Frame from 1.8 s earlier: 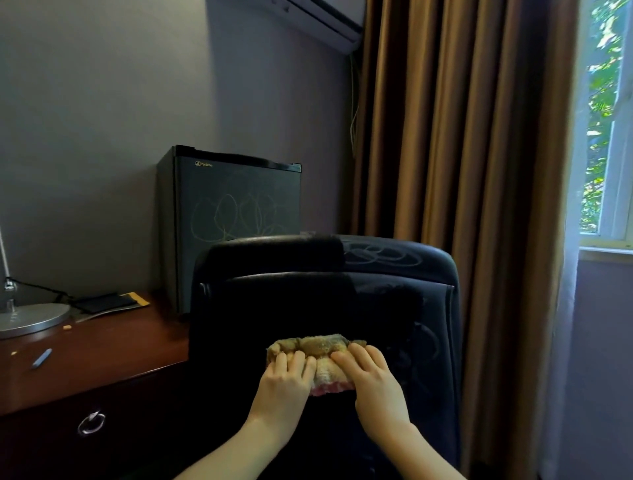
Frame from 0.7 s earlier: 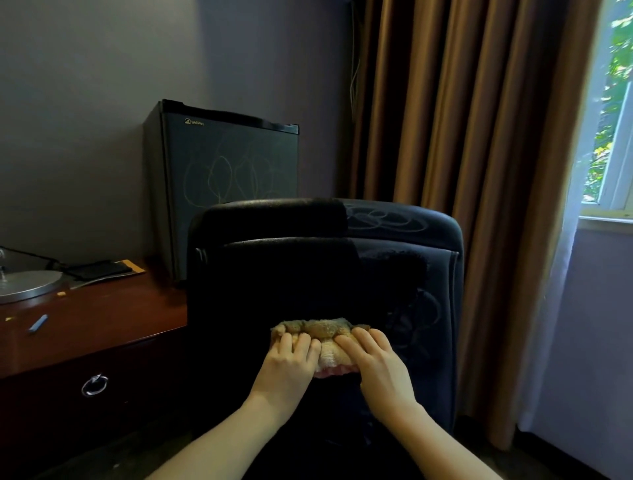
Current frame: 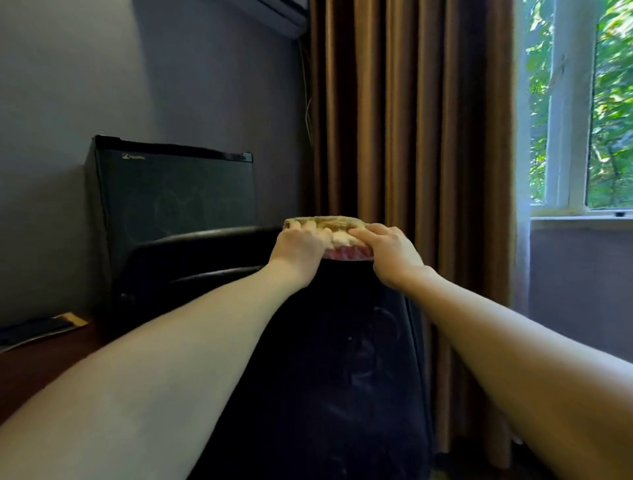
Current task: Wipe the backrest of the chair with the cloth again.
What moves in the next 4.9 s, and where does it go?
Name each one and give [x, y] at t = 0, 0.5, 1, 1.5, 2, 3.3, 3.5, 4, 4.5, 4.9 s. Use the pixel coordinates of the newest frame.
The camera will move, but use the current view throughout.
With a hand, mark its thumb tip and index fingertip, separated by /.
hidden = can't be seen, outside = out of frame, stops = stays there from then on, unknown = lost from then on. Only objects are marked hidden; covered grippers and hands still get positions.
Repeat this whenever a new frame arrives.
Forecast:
yellow and pink cloth: [334, 238] [327, 265] [325, 342] [342, 352] [334, 225] [349, 372] [345, 387] [335, 468] [257, 454] [103, 322]
left hand: [306, 250]/[322, 228] [302, 283]/[316, 253] [296, 385]/[309, 352] [302, 374]/[310, 365] [304, 232]/[319, 213] [315, 397]/[325, 373] [313, 416]/[323, 391] outside/[305, 479] outside/[224, 464] [23, 370]/[64, 327]
right hand: [373, 251]/[351, 224] [364, 276]/[342, 251] [367, 362]/[343, 337] [384, 351]/[348, 322] [370, 239]/[348, 210] [386, 392]/[369, 359] [384, 410]/[364, 374] outside/[358, 457] [312, 479]/[276, 435] [161, 346]/[122, 300]

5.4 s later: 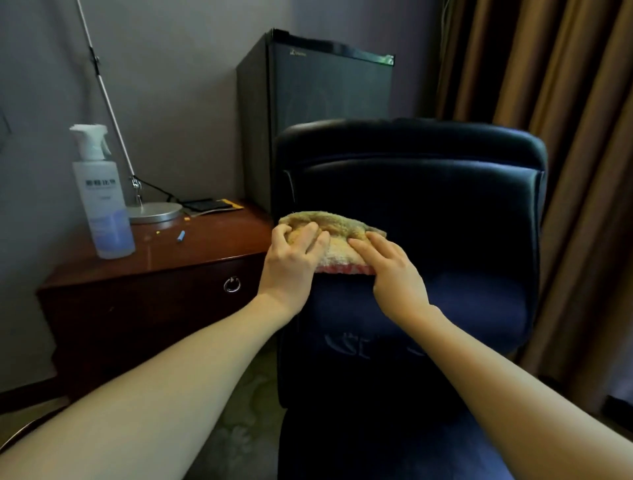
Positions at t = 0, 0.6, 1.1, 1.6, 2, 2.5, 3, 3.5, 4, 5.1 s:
yellow and pink cloth: [334, 242] [342, 298] [348, 411] [344, 406] [276, 215] [308, 287] [317, 348] [279, 246] [314, 267] [329, 386]
left hand: [299, 253]/[316, 236] [312, 311]/[328, 291] [312, 430]/[323, 394] [301, 422]/[311, 404] [251, 251]/[256, 228] [291, 329]/[293, 300] [296, 379]/[290, 342] [258, 292]/[259, 256] [281, 302]/[295, 271] [297, 394]/[306, 378]
right hand: [382, 268]/[354, 236] [384, 324]/[363, 293] [391, 423]/[373, 403] [394, 409]/[373, 386] [304, 202]/[282, 189] [326, 292]/[304, 280] [342, 357]/[315, 346] [297, 245]/[277, 236] [342, 276]/[318, 262] [355, 411]/[340, 392]

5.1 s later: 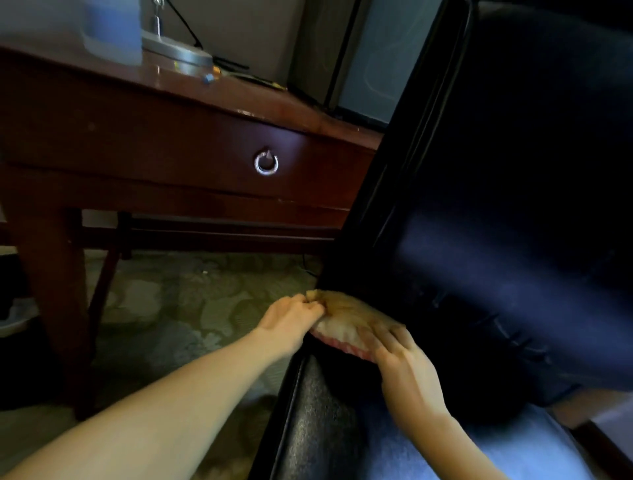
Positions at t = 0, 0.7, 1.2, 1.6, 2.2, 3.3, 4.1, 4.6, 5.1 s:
yellow and pink cloth: [351, 325] [432, 150] [420, 186] [391, 240] [435, 323] [408, 349] outside [511, 330] [557, 379]
left hand: [307, 321]/[323, 308] [354, 178]/[384, 144] [362, 205]/[383, 168] [347, 255]/[363, 216] [353, 331]/[380, 316] [369, 350]/[373, 348] [564, 236]/[613, 233] [493, 327]/[489, 323] [532, 362]/[523, 365]
right hand: [382, 363]/[366, 335] [488, 175]/[456, 145] [460, 214]/[444, 182] [419, 266]/[405, 241] [503, 346]/[482, 315] [440, 370]/[426, 354] outside [543, 346]/[530, 324] [623, 403]/[586, 379]

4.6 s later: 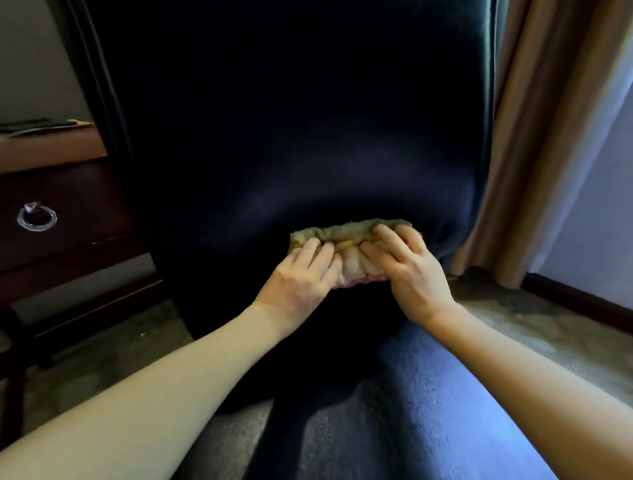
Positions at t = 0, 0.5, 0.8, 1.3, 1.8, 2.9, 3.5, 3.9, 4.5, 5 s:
yellow and pink cloth: [352, 252] [387, 278] [469, 124] [407, 210] [348, 284] [304, 176] [242, 234] [159, 164] [192, 225] [210, 275]
left hand: [329, 260]/[333, 256] [355, 277]/[360, 281] [421, 132]/[428, 136] [378, 213]/[380, 212] [325, 294]/[325, 291] [254, 195]/[270, 190] [175, 236]/[198, 236] [77, 180]/[117, 162] [142, 238]/[164, 230] [164, 290]/[183, 281]
right hand: [384, 252]/[368, 237] [439, 270]/[414, 263] [532, 143]/[509, 111] [433, 227]/[426, 200] [364, 293]/[358, 276] [353, 196]/[329, 164] [291, 242]/[269, 223] [213, 187]/[196, 154] [245, 230]/[228, 206] [258, 273]/[242, 254]

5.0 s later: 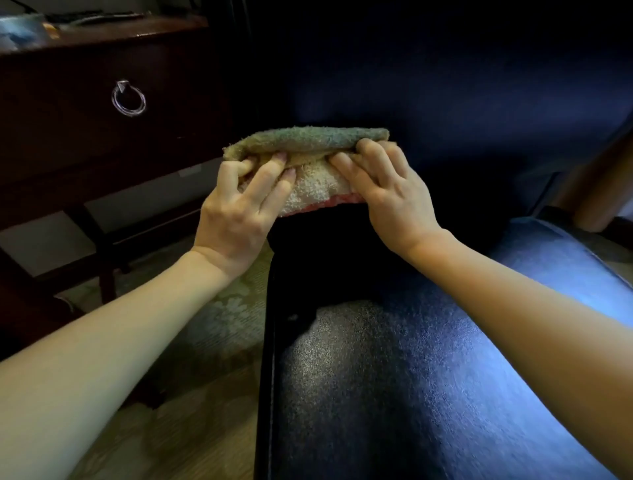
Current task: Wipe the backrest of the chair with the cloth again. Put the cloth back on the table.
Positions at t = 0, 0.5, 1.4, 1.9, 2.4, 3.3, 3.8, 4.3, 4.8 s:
yellow and pink cloth: [311, 169] [317, 224] [618, 75] [527, 177] [489, 215] outside hidden hidden hidden
left hand: [268, 179]/[285, 174] [279, 236]/[289, 225] [555, 90]/[564, 77] [477, 182]/[477, 187] [455, 223]/[459, 214] outside unknown
right hand: [358, 173]/[343, 150] [350, 235]/[338, 217] outside [559, 187]/[552, 169] [509, 221]/[495, 211] outside unknown

